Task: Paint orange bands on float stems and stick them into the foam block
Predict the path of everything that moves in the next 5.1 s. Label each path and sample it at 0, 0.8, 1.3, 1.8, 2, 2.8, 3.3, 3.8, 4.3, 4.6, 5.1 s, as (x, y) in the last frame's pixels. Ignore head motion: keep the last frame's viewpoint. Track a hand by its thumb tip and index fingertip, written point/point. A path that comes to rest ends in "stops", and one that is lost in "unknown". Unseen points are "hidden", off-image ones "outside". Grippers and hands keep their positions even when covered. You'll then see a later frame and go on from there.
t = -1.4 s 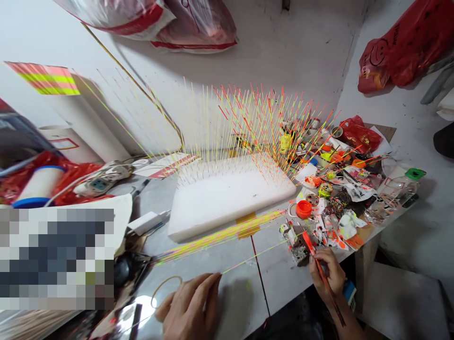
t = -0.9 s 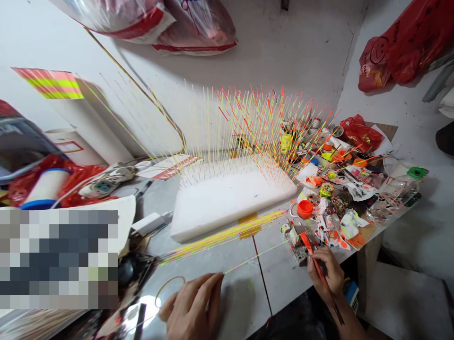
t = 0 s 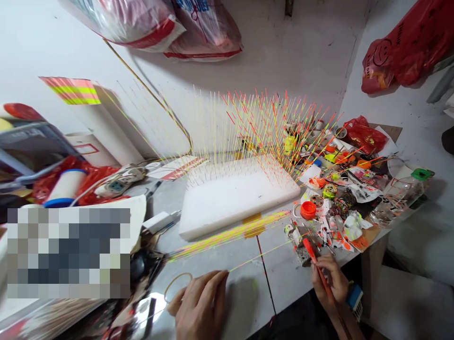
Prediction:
orange paintbrush: (322, 277) (312, 279) (312, 281) (300, 288) (300, 288) (291, 296) (290, 296) (282, 307) (278, 306) (278, 301) (266, 319)
thin yellow float stem: (261, 255) (260, 257) (260, 257) (259, 259) (257, 260) (258, 260) (258, 261) (258, 261) (257, 262) (257, 263) (242, 272)
left hand: (222, 279)/(228, 274) (222, 279)/(228, 276) (220, 281)/(229, 275) (220, 283)/(228, 276) (220, 283)/(229, 277) (220, 282)/(228, 279) (221, 283)/(229, 279) (219, 284)/(229, 279) (221, 284)/(230, 280) (218, 286)/(229, 281) (184, 307)/(199, 299)
right hand: (315, 266)/(315, 268) (305, 265)/(303, 266) (306, 269)/(303, 271) (294, 274)/(292, 276) (294, 274)/(291, 274) (286, 284)/(282, 287) (284, 280)/(280, 282) (278, 296)/(273, 299) (272, 290)/(267, 292) (275, 293)/(270, 295) (263, 307)/(257, 311)

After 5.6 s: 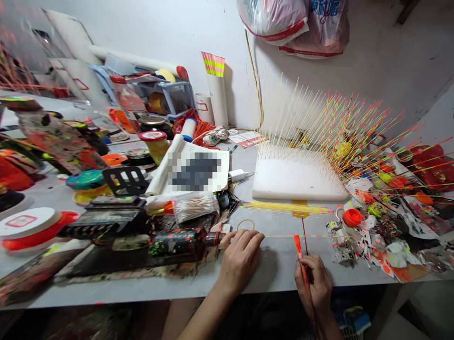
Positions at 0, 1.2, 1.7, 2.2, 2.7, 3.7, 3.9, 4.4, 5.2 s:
orange paintbrush: (305, 278) (294, 279) (295, 283) (394, 232) (376, 208) (347, 269) (336, 291) (278, 289) (278, 285)
right hand: (302, 264)/(299, 264) (291, 265)/(288, 265) (293, 274)/(289, 273) (381, 226)/(378, 226) (360, 204)/(362, 216) unknown

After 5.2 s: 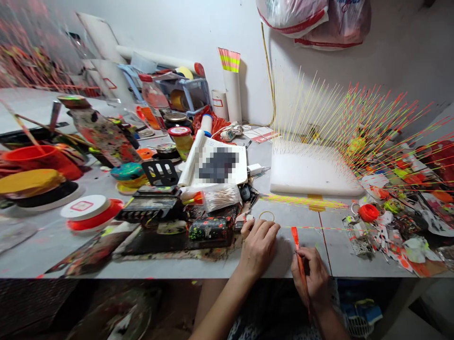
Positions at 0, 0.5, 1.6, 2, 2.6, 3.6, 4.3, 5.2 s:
orange paintbrush: (302, 269) (302, 271) (290, 273) (289, 269) (290, 270) (301, 268) (280, 273) (280, 269)
left hand: (273, 230)/(281, 230) (273, 230)/(280, 230) (263, 231)/(271, 229) (263, 231)/(272, 229) (263, 232)/(271, 228) (264, 231)/(271, 229) (259, 232)/(269, 228) (258, 233)/(268, 228)
right hand: (299, 256)/(297, 254) (300, 260)/(297, 258) (289, 264)/(284, 259) (288, 259)/(284, 255) (289, 262)/(284, 258) (300, 258)/(297, 254) (280, 263)/(273, 260) (279, 261)/(273, 256)

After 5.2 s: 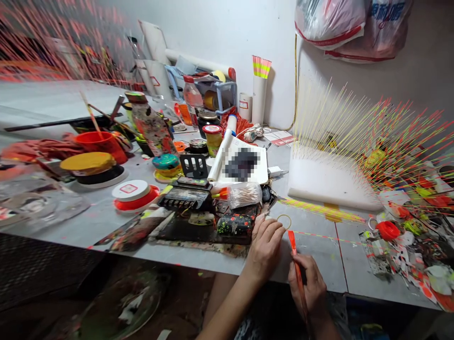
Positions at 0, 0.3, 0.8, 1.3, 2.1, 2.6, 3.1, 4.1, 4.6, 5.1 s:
orange paintbrush: (299, 274) (301, 286) (356, 306) (384, 285) (379, 281) (380, 294) (381, 296) (382, 291) (385, 292) (388, 293)
thin yellow float stem: (324, 237) (323, 236) (420, 242) (400, 206) (438, 216) hidden hidden hidden hidden hidden
left hand: (278, 235)/(288, 231) (278, 233)/(287, 230) (324, 230)/(329, 232) (362, 201)/(363, 203) (358, 199)/(358, 202) (333, 215)/(335, 208) (307, 205)/(307, 206) (311, 208)/(312, 212) (317, 208)/(316, 210) (322, 208)/(321, 209)
right hand: (297, 266)/(292, 260) (299, 281)/(295, 277) (349, 298)/(350, 299) (378, 281)/(382, 277) (375, 279)/(375, 274) (370, 280)/(371, 277) (369, 280)/(370, 278) (374, 285)/(374, 282) unknown

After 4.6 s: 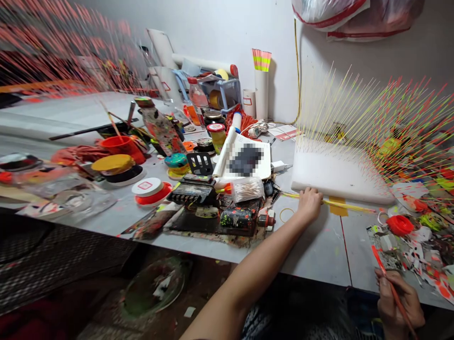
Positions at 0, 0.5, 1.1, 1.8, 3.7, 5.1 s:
orange paintbrush: (392, 287) (395, 288) outside (442, 220) hidden (415, 286)
left hand: (322, 201)/(321, 203) (327, 201)/(327, 202) (323, 197)/(322, 199) (322, 196)/(321, 200) (315, 231)/(323, 236) (323, 226)/(326, 227)

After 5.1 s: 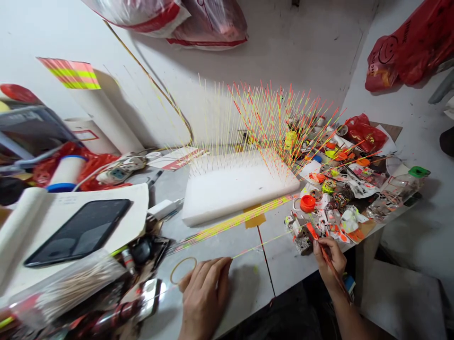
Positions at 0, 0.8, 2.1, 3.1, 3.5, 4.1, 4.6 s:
orange paintbrush: (326, 258) (323, 261) (309, 270) (304, 278) (298, 277) (300, 276) (286, 282)
thin yellow float stem: (262, 245) (261, 245) (251, 250) (250, 251) stops
left hand: (225, 264)/(231, 262) (225, 264)/(231, 262) (205, 275)/(209, 271) stops
right hand: (316, 244)/(317, 245) (313, 245)/(314, 246) (303, 255)/(301, 254) (298, 262)/(295, 262) (292, 261)/(290, 261) (294, 263)/(291, 262) (282, 268)/(278, 269)

